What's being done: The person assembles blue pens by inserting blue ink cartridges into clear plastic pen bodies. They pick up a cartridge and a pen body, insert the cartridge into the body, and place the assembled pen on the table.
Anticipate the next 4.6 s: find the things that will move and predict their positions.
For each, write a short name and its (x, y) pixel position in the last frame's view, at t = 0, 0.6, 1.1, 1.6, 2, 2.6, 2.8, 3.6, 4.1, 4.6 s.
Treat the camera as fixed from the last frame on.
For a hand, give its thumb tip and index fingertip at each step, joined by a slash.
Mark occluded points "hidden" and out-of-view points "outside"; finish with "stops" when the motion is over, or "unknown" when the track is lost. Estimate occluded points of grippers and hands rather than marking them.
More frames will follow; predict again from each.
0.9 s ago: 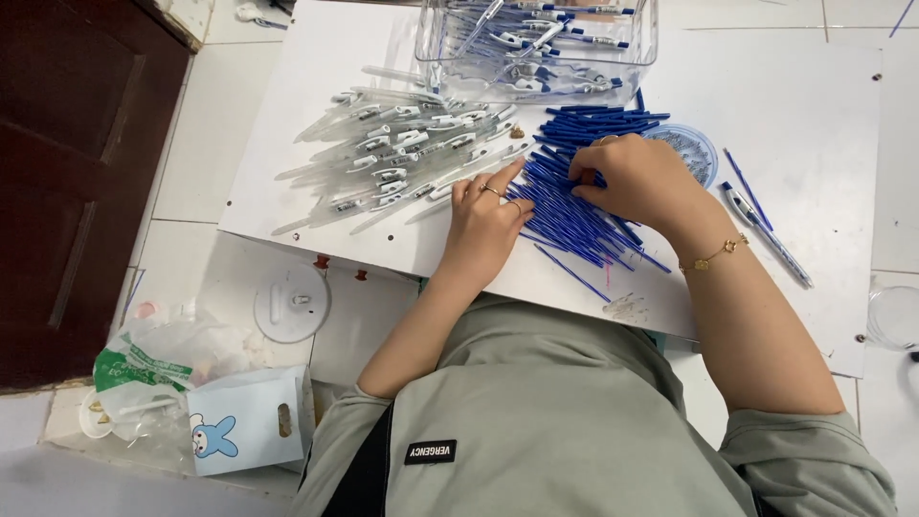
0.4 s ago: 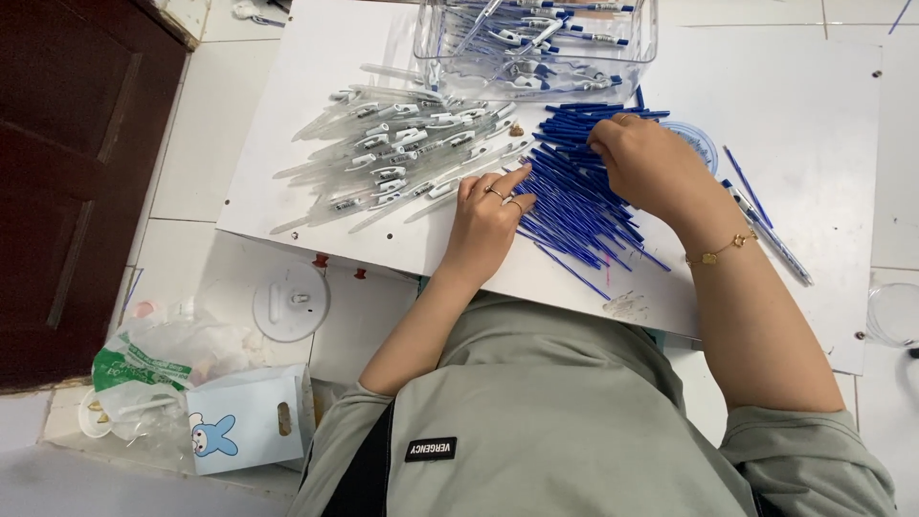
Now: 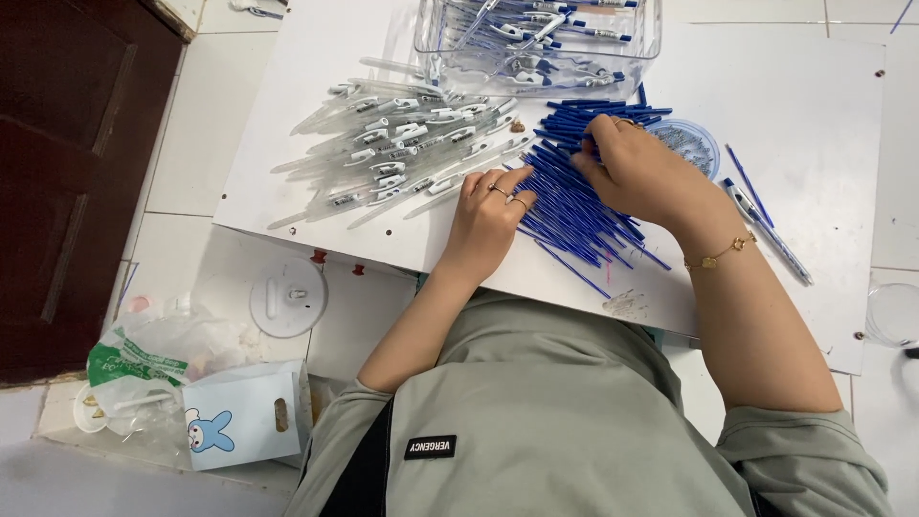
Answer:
dark blue pen tube: hidden hidden (577, 137) (662, 105) (657, 113) (651, 112) (658, 111) (673, 137) (600, 160) (569, 182)
left hand: (529, 202)/(531, 199) (521, 198)/(533, 195) (524, 199)/(532, 195) (538, 199)/(536, 190) (539, 201)/(539, 193) (542, 205)/(540, 193) (542, 205)/(540, 194) (543, 203)/(545, 179) (554, 206)/(547, 182) (542, 195)/(534, 190)
right hand: (583, 162)/(591, 151) (579, 208)/(580, 193) (589, 180)/(597, 167) (681, 115)/(682, 140) (656, 159)/(670, 147) (649, 157)/(667, 150) (659, 156)/(673, 154) (670, 144)/(701, 176) (586, 177)/(584, 176) (545, 190)/(551, 192)

